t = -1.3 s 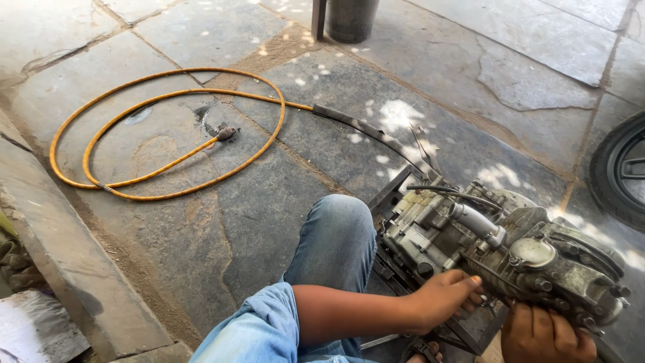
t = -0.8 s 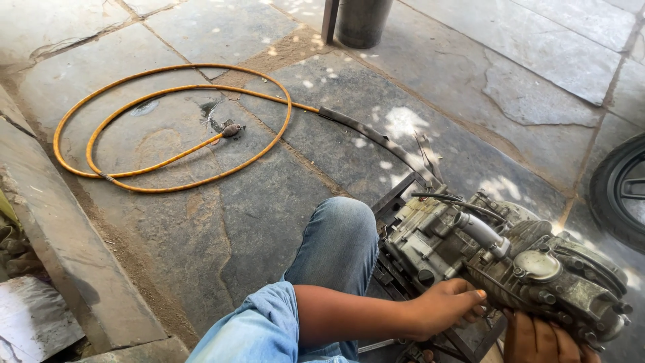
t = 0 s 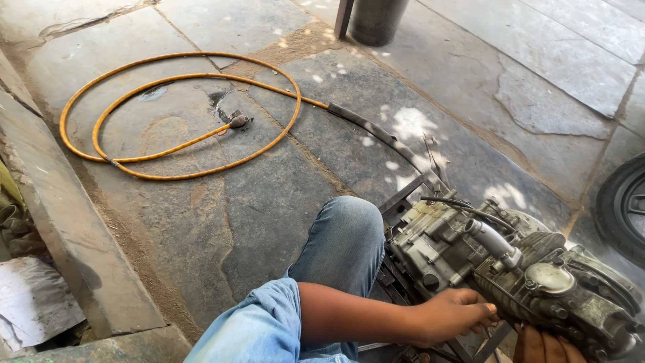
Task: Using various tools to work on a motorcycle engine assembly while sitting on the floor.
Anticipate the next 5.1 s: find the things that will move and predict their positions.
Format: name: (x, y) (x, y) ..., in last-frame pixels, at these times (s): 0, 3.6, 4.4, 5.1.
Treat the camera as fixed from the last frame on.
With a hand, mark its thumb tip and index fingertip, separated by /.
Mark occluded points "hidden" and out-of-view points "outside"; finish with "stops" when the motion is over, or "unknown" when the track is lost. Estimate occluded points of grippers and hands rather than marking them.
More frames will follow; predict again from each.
left hand: (493, 307)/(493, 318) (495, 309)/(494, 318) (506, 311)/(508, 323) (503, 309)/(506, 321)
right hand: (519, 323)/(527, 325) (516, 321)/(524, 329) (541, 320)/(547, 325) (530, 319)/(541, 326)

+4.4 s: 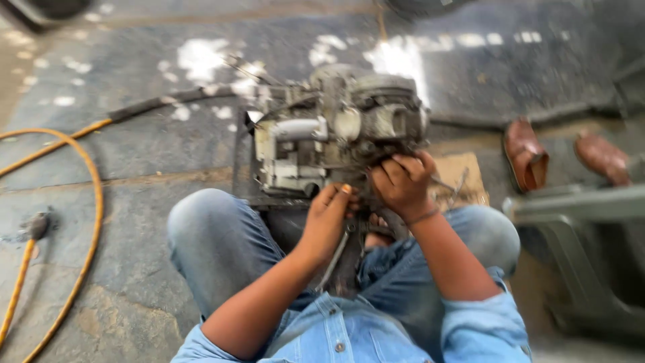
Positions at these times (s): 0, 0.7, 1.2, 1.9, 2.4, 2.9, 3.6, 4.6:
silver ring spanner: (334, 260) (334, 260) (334, 260) (334, 260) (334, 260) (334, 260) (334, 260) (331, 285)
left hand: (345, 189)/(355, 194) (343, 189)/(354, 193) (336, 185)/(349, 186) (331, 184)/(343, 186) (334, 184)/(345, 187) (355, 197)/(361, 193) (329, 200)/(340, 198) (320, 210)/(331, 211)
right hand: (370, 168)/(375, 170) (365, 174)/(373, 173) (371, 172)/(379, 172) (375, 170)/(380, 171) (368, 169)/(375, 172) (370, 171)/(376, 173) (350, 238)/(361, 236) (337, 267)/(347, 269)

